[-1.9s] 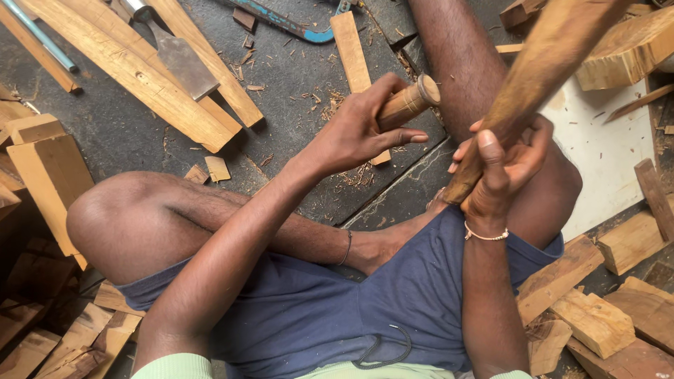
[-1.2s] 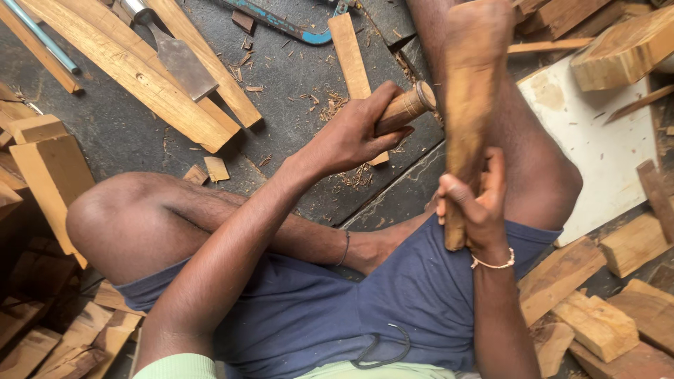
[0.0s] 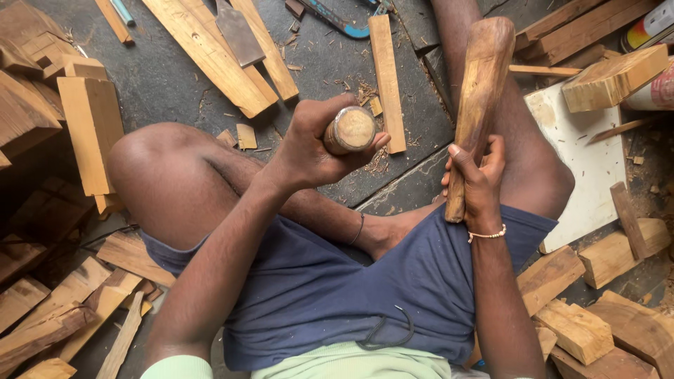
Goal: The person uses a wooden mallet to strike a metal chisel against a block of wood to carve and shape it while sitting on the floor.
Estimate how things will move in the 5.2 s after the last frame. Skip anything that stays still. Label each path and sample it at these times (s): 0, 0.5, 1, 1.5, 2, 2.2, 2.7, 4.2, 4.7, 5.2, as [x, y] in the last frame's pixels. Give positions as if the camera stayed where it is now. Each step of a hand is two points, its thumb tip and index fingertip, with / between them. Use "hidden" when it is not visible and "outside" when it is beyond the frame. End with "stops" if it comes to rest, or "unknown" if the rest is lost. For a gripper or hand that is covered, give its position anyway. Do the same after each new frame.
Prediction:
wooden mallet: [477, 114] [470, 110] [469, 108] [470, 109] [479, 123] [516, 131] [524, 136] [448, 137] [460, 139] [468, 141]
chisel with wooden handle: [339, 135] [360, 149] [359, 144] [361, 144] [352, 142] [348, 144] [346, 142] [348, 144] [351, 149] [356, 152]
left hand: [386, 144]/[362, 132] [398, 161]/[382, 141] [399, 159]/[382, 141] [395, 158]/[386, 135] [385, 157]/[374, 138] [383, 154]/[369, 139] [381, 155]/[367, 139] [379, 162]/[365, 145] [379, 166]/[369, 147] [383, 168]/[374, 146]
right hand: [451, 146]/[474, 139] [445, 143]/[467, 138] [445, 143]/[467, 137] [446, 144]/[468, 137] [448, 192]/[488, 160] [468, 201]/[516, 167] [474, 235]/[551, 184] [441, 241]/[474, 182] [446, 241]/[484, 181] [449, 238]/[489, 177]

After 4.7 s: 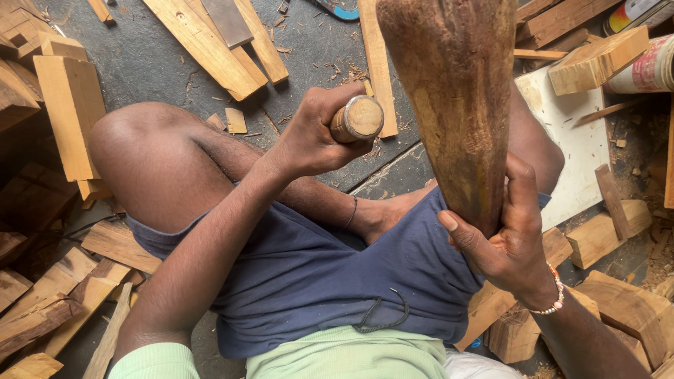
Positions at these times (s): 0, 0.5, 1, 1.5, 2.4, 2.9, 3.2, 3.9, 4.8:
wooden mallet: [458, 111] [467, 112] [378, 119] [369, 137] [500, 110] [513, 107] [569, 114] [625, 83] [559, 91]
chisel with wooden handle: [349, 124] [353, 127] [331, 132] [330, 122] [328, 103] [347, 108] [341, 95] [332, 91] [324, 84]
left hand: [377, 142]/[367, 122] [380, 144]/[371, 121] [373, 139]/[367, 117] [357, 107]/[344, 92] [366, 107]/[348, 104] [375, 112]/[360, 101] [369, 99]/[356, 91] [362, 94]/[346, 88] [356, 91]/[342, 87]
right hand: [446, 215]/[483, 153] [449, 212]/[488, 148] [423, 226]/[452, 148] [409, 241]/[432, 167] [438, 206]/[477, 165] [445, 198]/[487, 159] [494, 195]/[550, 131] [446, 165]/[478, 110] [496, 161]/[547, 116]

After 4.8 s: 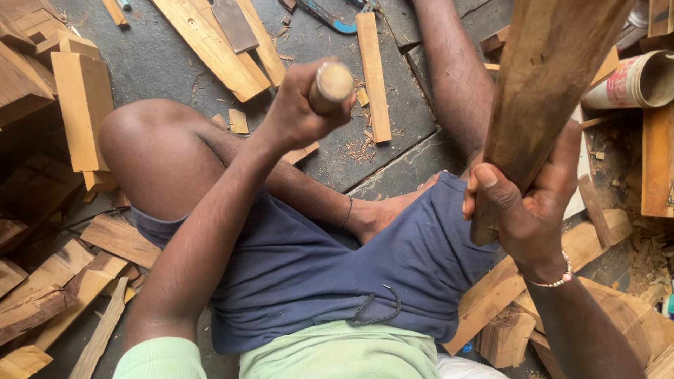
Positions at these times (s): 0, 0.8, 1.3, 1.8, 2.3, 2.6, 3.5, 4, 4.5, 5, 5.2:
wooden mallet: [535, 100] [480, 98] [376, 101] [558, 101] [616, 164] [360, 122] [395, 156] stops
chisel with wooden handle: [325, 95] [333, 107] [329, 113] [332, 105] [331, 100] [326, 99] [308, 96] [322, 106] [324, 115] [319, 98] [334, 124]
left hand: [354, 102]/[342, 99] [358, 112]/[345, 103] [361, 112]/[343, 110] [358, 109]/[342, 99] [357, 106]/[340, 100] [348, 100]/[338, 84] [344, 92]/[324, 96] [354, 108]/[340, 105] [358, 116]/[339, 113] [349, 100]/[340, 96] [365, 126]/[350, 117]
right hand: [483, 163]/[526, 123] [413, 186]/[417, 174] [404, 197]/[428, 136] [411, 197]/[428, 139] [442, 182]/[469, 123] [392, 204]/[409, 153] [382, 192]/[393, 188] [382, 190]/[393, 185] stops

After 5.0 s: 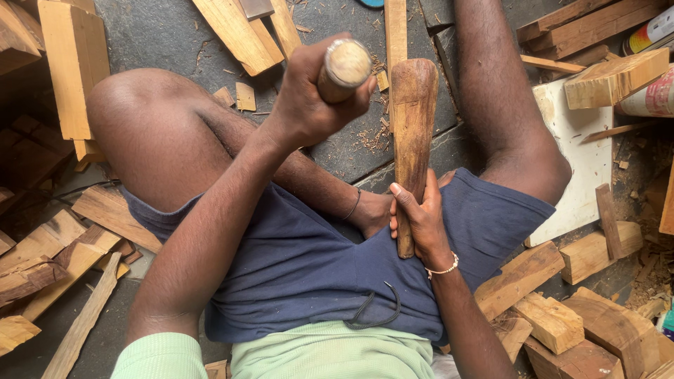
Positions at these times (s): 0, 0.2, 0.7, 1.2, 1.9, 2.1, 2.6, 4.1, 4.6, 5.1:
wooden mallet: [413, 147] [413, 146] [527, 119] [485, 121] [508, 119] [398, 114] [391, 116] [384, 150] [382, 138] [392, 145]
chisel with wooden handle: [338, 80] [352, 111] [360, 117] [356, 108] [355, 109] [345, 121] [338, 119] [289, 84] [328, 111] [318, 70]
left hand: [372, 86]/[362, 81] [386, 118]/[370, 105] [383, 127]/[366, 113] [382, 114]/[378, 99] [378, 117]/[374, 94] [377, 120]/[373, 101] [375, 118]/[368, 99] [331, 63]/[309, 64] [366, 111]/[348, 108] [356, 73]/[338, 77]
right hand: [394, 183]/[404, 176] [395, 185]/[407, 177] [459, 202]/[497, 157] [450, 214]/[499, 143] [461, 195]/[474, 163] [440, 215]/[474, 142] [425, 212]/[460, 137] [378, 183]/[387, 163] [377, 187]/[390, 154] [381, 184]/[390, 160]

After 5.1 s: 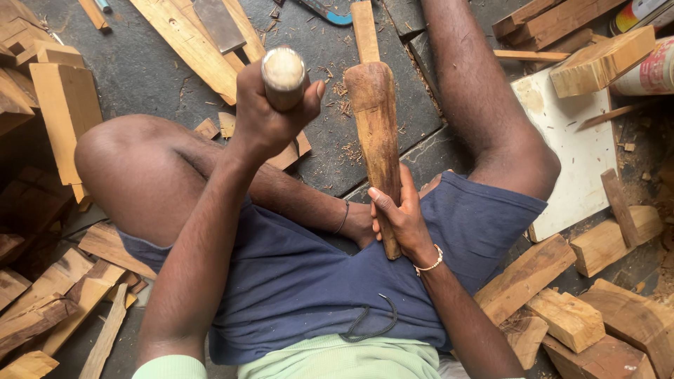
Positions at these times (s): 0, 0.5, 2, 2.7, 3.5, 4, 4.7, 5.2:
wooden mallet: [378, 149] [403, 113] [385, 140] [364, 103] stops
chisel with wooden handle: [285, 92] [315, 117] [256, 110] [245, 125] [387, 101] [387, 103] [384, 97] [386, 92]
small wood block: [286, 152] [286, 152] [286, 152] [286, 152] [292, 143] [279, 134] [287, 153] [293, 159]
left hand: [322, 89]/[305, 95] [343, 123]/[323, 116] [282, 77]/[260, 85] [254, 100]/[231, 103] [293, 142]/[290, 123] [273, 140]/[262, 120] [268, 150]/[268, 147] [274, 159]/[277, 152]
right hand: [370, 190]/[380, 163] [394, 183]/[413, 141] [373, 178]/[390, 151] [358, 170]/[382, 126] [381, 151]/[376, 153] [379, 150]/[372, 151] [379, 145]/[368, 146] [378, 143]/[368, 142]

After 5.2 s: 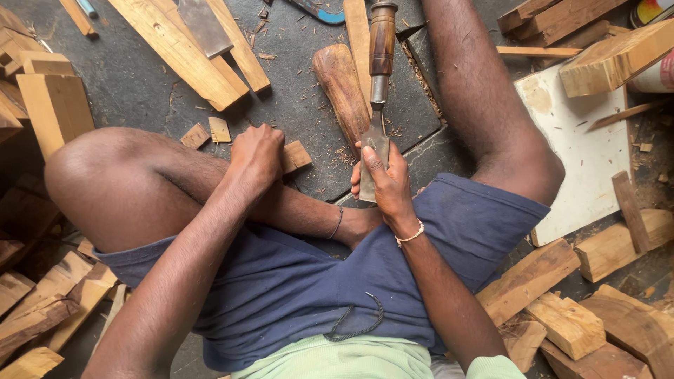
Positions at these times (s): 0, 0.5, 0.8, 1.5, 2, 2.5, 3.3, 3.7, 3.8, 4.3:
wooden mallet: [347, 102] [347, 102] [347, 102] [347, 102] [366, 133] [462, 111] [466, 93] [476, 103] [493, 92] [500, 89]
chisel with wooden handle: [379, 95] [381, 96] [380, 100] [368, 87] [361, 62] [375, 65] [383, 70] [386, 71] [388, 73] [386, 78]
small wood block: [290, 158] [282, 144] [289, 143] hidden hidden [260, 147] stops
left hand: [270, 157]/[273, 150] [274, 162]/[259, 145] [286, 153]/[274, 132] [381, 80]/[371, 41] [394, 73]/[386, 32] [400, 75]/[394, 37] [403, 85]/[398, 40] [404, 86]/[401, 48] [404, 87]/[401, 49] [403, 92]/[400, 58]
right hand: [368, 148]/[361, 146] [369, 148]/[361, 146] [369, 150]/[361, 148] [357, 164]/[361, 143] [356, 167]/[385, 121] [415, 159]/[430, 147] [483, 140]/[490, 100] [459, 149]/[469, 113] [459, 151]/[470, 114] [460, 141]/[479, 108]

